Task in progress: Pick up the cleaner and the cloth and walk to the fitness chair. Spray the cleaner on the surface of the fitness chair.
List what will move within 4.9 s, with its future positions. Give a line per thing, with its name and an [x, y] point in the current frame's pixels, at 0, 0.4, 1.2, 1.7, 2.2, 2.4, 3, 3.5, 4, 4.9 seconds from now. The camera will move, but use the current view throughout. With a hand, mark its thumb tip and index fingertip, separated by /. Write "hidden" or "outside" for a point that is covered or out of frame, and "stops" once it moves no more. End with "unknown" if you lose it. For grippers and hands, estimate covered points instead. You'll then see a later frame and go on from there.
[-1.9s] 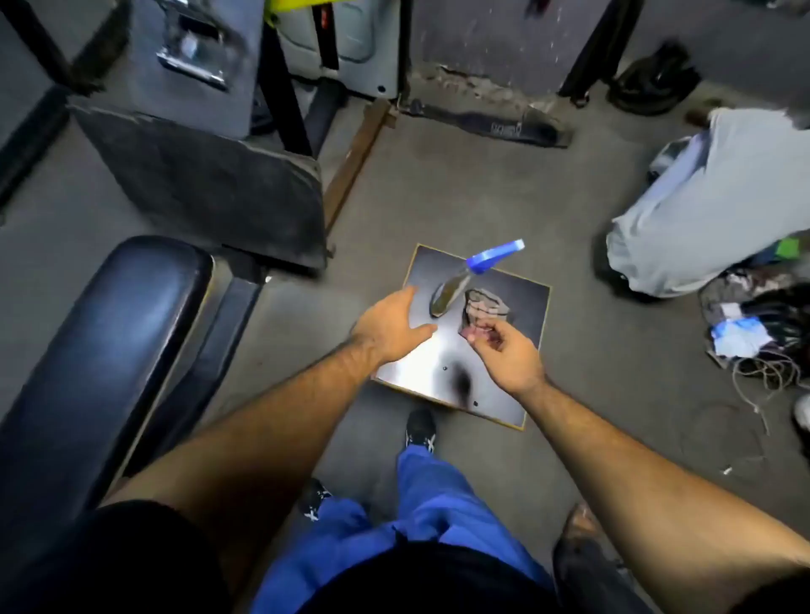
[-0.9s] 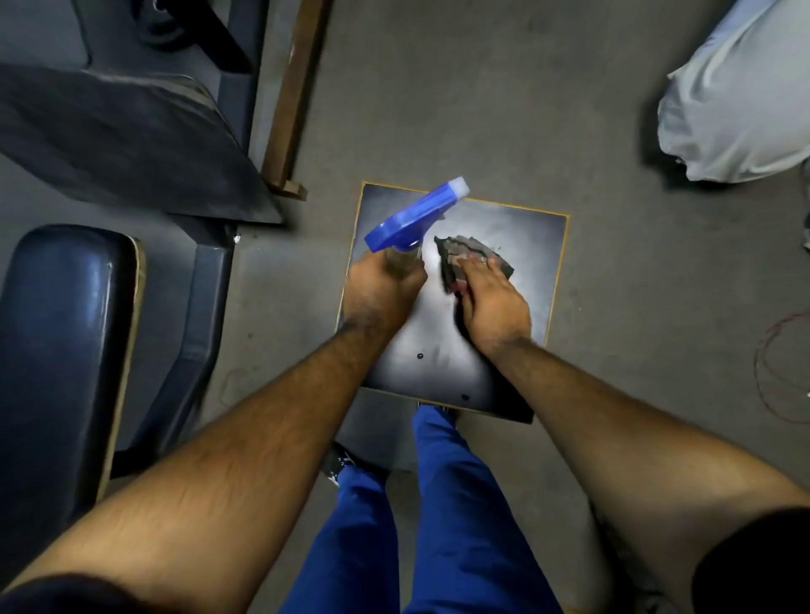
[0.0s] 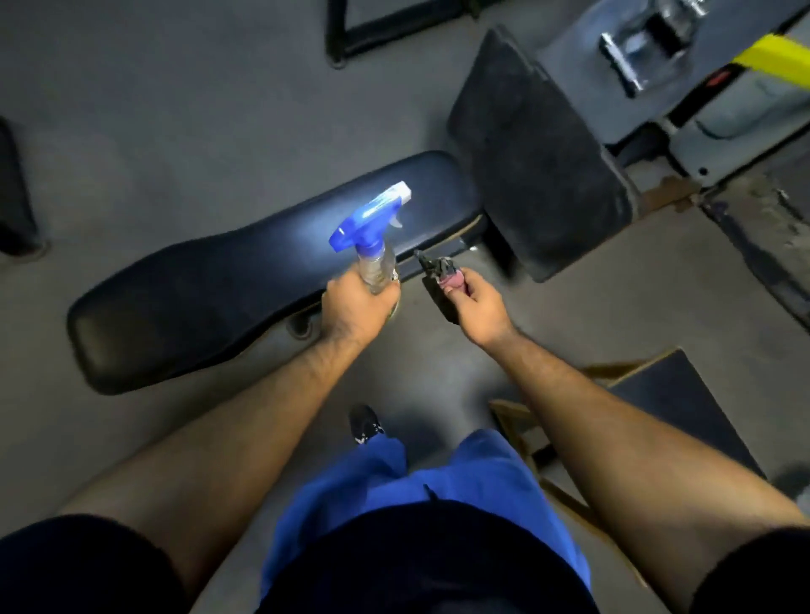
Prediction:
clear spray bottle with blue trigger head: [373, 257] [255, 217] [277, 217] [274, 210] [236, 193] [195, 208] [140, 295] [131, 304] [196, 287] [285, 278]
folded plaid cloth: [442, 282] [341, 238] [328, 228] stops
left hand: [395, 282]/[379, 281] [285, 235]/[274, 239] [289, 222]/[280, 234] [277, 244]/[254, 232] [220, 248]/[200, 237] [177, 265]/[157, 257] [123, 325]/[94, 333] [122, 324]/[92, 333] [176, 297]/[151, 300] [257, 272]/[238, 263]
right hand: [443, 287]/[442, 291] [343, 241]/[345, 243] [323, 242]/[321, 222] [277, 213]/[284, 185] [224, 195]/[223, 178] [160, 204]/[180, 204] [68, 301]/[90, 292] [68, 302]/[84, 296] [137, 274]/[153, 272] [233, 244]/[247, 243]

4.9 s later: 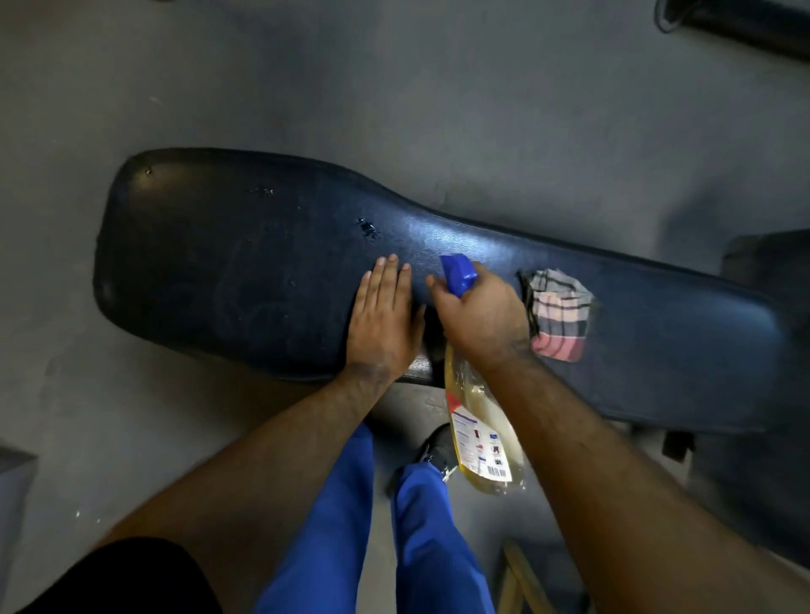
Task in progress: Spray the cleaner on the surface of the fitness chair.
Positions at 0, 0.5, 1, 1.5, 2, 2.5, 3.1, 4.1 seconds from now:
clear spray bottle with blue trigger head: [475, 399] [515, 436] [481, 494] [373, 478] [307, 394] [237, 342] [249, 432] [458, 547]
left hand: [417, 306]/[399, 268] [420, 305]/[399, 268] [393, 303]/[390, 270] [245, 302]/[216, 270] [149, 270]/[115, 241] [130, 273]/[104, 247] [137, 299]/[120, 267] [427, 564]/[431, 505]
right hand: [432, 272]/[453, 285] [480, 311]/[502, 331] [447, 390]/[465, 408] [327, 383]/[347, 393] [234, 286]/[257, 302] [116, 244]/[144, 255] [156, 328]/[178, 342] [449, 528]/[472, 547]

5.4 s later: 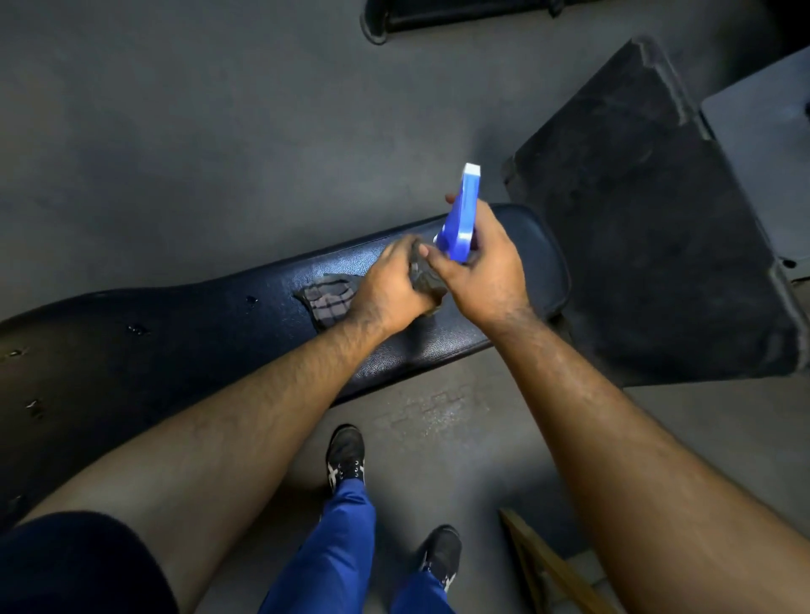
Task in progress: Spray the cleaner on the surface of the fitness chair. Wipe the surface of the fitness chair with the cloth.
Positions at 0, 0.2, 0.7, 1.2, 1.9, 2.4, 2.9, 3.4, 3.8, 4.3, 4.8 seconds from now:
clear spray bottle with blue trigger head: [438, 256] [443, 255] [457, 265] stops
folded plaid cloth: [332, 301] [332, 301] [342, 302] [340, 295] [269, 309] [266, 326] [304, 334] [219, 393] [205, 354] [142, 316] [214, 308]
left hand: [439, 298]/[427, 249] [440, 294]/[414, 235] [369, 328]/[351, 302] [274, 335]/[247, 311] [200, 360]/[180, 334] [197, 361]/[182, 334] [168, 387]/[162, 350] [102, 416]/[85, 385] stops
right hand: [421, 252]/[446, 205] [421, 274]/[457, 233] [379, 324]/[375, 313] [319, 324]/[315, 289] [254, 334]/[240, 308] [237, 357]/[230, 324] [269, 364]/[274, 329] [178, 442]/[170, 401] [176, 391]/[161, 358] [99, 357]/[91, 331] [168, 343]/[174, 309]

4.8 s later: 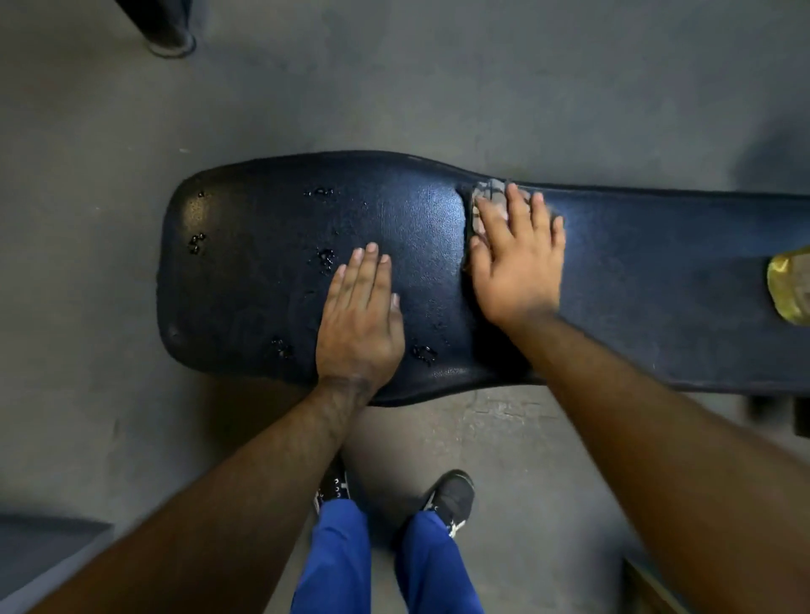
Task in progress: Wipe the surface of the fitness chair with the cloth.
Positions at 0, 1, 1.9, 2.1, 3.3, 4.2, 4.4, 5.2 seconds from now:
folded plaid cloth: [504, 218] [451, 291] [391, 173] [337, 203] [306, 328] [240, 194] [262, 162] [186, 194]
left hand: [391, 295]/[379, 256] [295, 283]/[284, 242] [295, 281]/[281, 239] [294, 280]/[281, 240] [220, 285]/[212, 239] [209, 276]/[185, 240] [202, 272]/[171, 243] [187, 277]/[168, 254]
right hand: [479, 239]/[486, 201] [422, 312]/[443, 273] [375, 190]/[384, 158] [329, 229]/[317, 200] [266, 362]/[289, 313] [226, 232]/[222, 193] [237, 189]/[255, 154] [182, 211]/[173, 191]

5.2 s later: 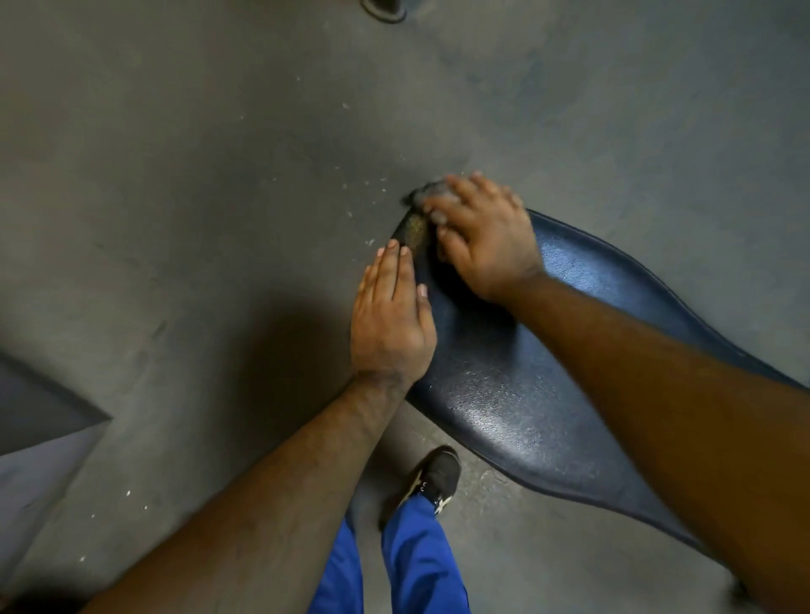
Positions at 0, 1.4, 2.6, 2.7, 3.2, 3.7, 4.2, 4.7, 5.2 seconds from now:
folded plaid cloth: [449, 209] [406, 341] [519, 219] [484, 245] [576, 253] [559, 331] [509, 425] [657, 400] [648, 309]
left hand: [416, 286]/[400, 251] [338, 340]/[336, 302] [455, 312]/[436, 266] [455, 312]/[438, 266] [454, 311]/[439, 266] [451, 316]/[440, 271] [496, 357]/[504, 321] [562, 352]/[563, 312] [561, 352]/[562, 304]
right hand: [443, 225]/[432, 196] [392, 374]/[388, 336] [501, 240]/[511, 207] [465, 283]/[460, 241] [544, 276]/[562, 243] [531, 350]/[550, 308] [473, 459]/[483, 408] [623, 414]/[648, 381] [630, 331]/[635, 292]

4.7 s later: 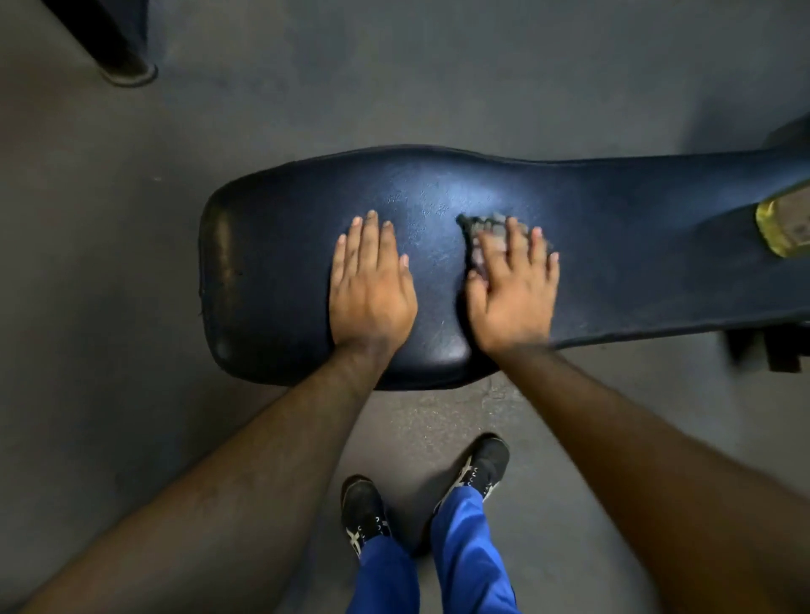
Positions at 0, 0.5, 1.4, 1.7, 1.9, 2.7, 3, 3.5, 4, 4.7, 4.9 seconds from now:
folded plaid cloth: [499, 247] [446, 179] [506, 276] [535, 297] [546, 275] [602, 172] [647, 183] [676, 226] [649, 270] [666, 189] [675, 187]
left hand: [396, 260]/[379, 227] [399, 260]/[375, 222] [443, 281]/[435, 242] [479, 248]/[474, 212] [487, 251]/[474, 216] [516, 254]/[489, 220] [564, 274]/[547, 237] [575, 268]/[555, 232] [601, 251]/[580, 217] [605, 251]/[579, 218] [608, 251]/[583, 220]
right hand: [479, 276]/[487, 236] [441, 206]/[432, 173] [510, 312]/[488, 273] [537, 332]/[517, 294] [530, 308]/[524, 265] [582, 199]/[584, 168] [631, 208]/[622, 176] [661, 261]/[653, 221] [639, 300]/[624, 261] [653, 217]/[647, 182] [655, 216]/[649, 178]

